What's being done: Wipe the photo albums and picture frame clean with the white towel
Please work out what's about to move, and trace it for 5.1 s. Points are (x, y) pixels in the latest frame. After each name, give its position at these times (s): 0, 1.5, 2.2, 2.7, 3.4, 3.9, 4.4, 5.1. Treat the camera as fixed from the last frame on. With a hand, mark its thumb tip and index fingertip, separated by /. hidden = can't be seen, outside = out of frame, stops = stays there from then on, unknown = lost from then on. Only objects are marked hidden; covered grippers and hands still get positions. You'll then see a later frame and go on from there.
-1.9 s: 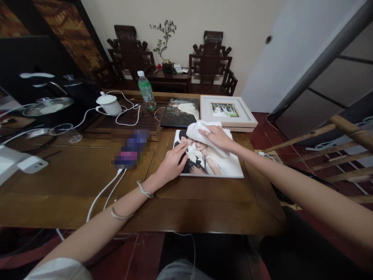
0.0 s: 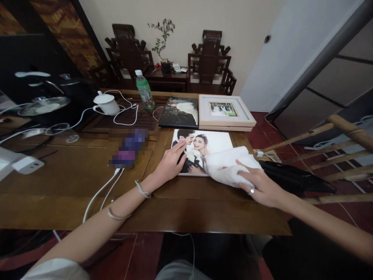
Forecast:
white towel: (232, 166) (228, 143) (233, 165) (228, 144) (233, 164) (225, 150) (219, 140) (216, 148)
right hand: (238, 185)/(234, 187) (225, 147)/(229, 153) (237, 179)/(237, 186) (225, 146)/(229, 153) (236, 180)/(234, 184) (223, 157)/(221, 159) (213, 143)/(212, 148) (207, 150)/(211, 158)

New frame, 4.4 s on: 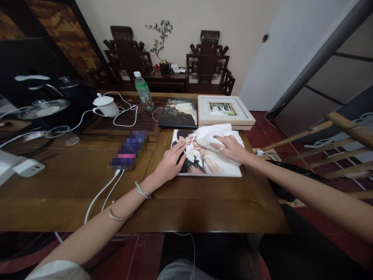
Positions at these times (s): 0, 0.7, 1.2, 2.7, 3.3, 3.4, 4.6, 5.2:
white towel: (218, 140) (215, 148) (210, 139) (207, 164) (200, 133) (195, 133) (231, 168) (219, 135)
right hand: (212, 143)/(211, 148) (206, 150)/(210, 158) (199, 143)/(197, 148) (203, 178)/(203, 184) (188, 131)/(185, 134) (184, 131)/(181, 132) (231, 181)/(240, 191) (215, 134)/(216, 141)

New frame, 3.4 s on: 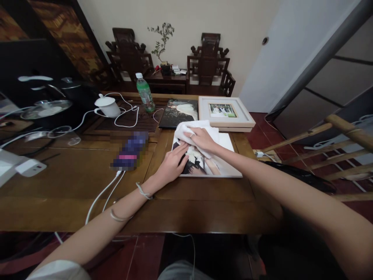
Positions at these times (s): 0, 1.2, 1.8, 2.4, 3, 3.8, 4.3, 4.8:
white towel: (196, 134) (232, 169) (220, 136) (226, 163) (213, 143) (213, 145) (200, 158) (220, 148)
left hand: (188, 156)/(192, 147) (188, 156)/(192, 147) (187, 156)/(191, 147) (188, 156)/(192, 147) (186, 155)/(189, 142) (184, 154)/(189, 142) (178, 146)/(183, 136) (187, 155)/(190, 144)
right hand: (185, 132)/(182, 133) (232, 182)/(241, 192) (216, 136)/(217, 142) (222, 173)/(228, 182) (205, 157)/(200, 156) (202, 147)/(203, 155) (190, 177)/(184, 177) (213, 155)/(211, 159)

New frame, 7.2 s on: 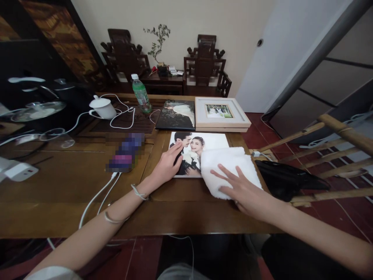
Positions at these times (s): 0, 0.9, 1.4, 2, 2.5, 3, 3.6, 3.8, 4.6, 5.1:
white towel: (230, 171) (222, 153) (220, 156) (219, 156) (217, 162) (207, 144) (210, 161) (204, 143) (217, 160) (188, 136)
right hand: (244, 195)/(216, 190) (235, 171)/(214, 168) (234, 175)/(212, 172) (227, 175)/(207, 173) (227, 181)/(205, 181) (210, 160)/(193, 155) (216, 179)/(196, 176) (207, 159)/(188, 154) (225, 179)/(206, 180) (185, 144)/(173, 143)

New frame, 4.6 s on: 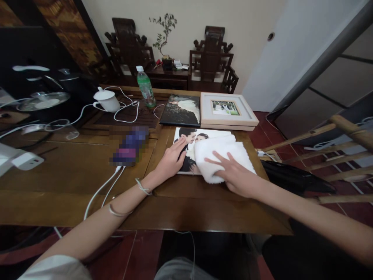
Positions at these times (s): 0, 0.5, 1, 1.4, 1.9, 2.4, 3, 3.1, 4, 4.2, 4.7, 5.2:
white towel: (223, 159) (194, 132) (231, 136) (237, 172) (223, 132) (235, 175) (213, 131) (213, 131) (211, 140) (208, 131) (220, 173) (209, 139)
right hand: (231, 178)/(211, 178) (191, 140)/(179, 139) (237, 150)/(220, 145) (251, 193)/(230, 195) (232, 144)/(214, 143) (249, 198)/(225, 197) (211, 144)/(198, 141) (210, 145)/(197, 141) (213, 154)/(196, 150) (206, 144)/(193, 142) (227, 197)/(202, 193) (208, 156)/(191, 150)

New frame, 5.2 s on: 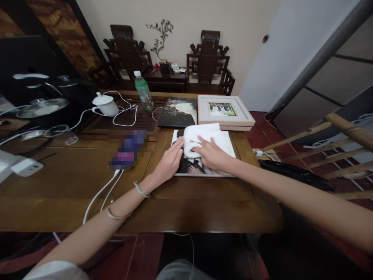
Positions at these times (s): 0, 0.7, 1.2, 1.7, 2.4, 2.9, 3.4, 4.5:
white towel: (206, 141) (219, 168) (204, 138) (208, 134) (230, 170) (222, 134) (231, 178) (218, 178)
right hand: (206, 157)/(189, 152) (228, 191)/(208, 191) (202, 147)/(188, 144) (213, 140)/(200, 139) (247, 193)/(226, 193) (229, 146)/(213, 143) (246, 204)/(222, 203) (224, 202)/(202, 200)

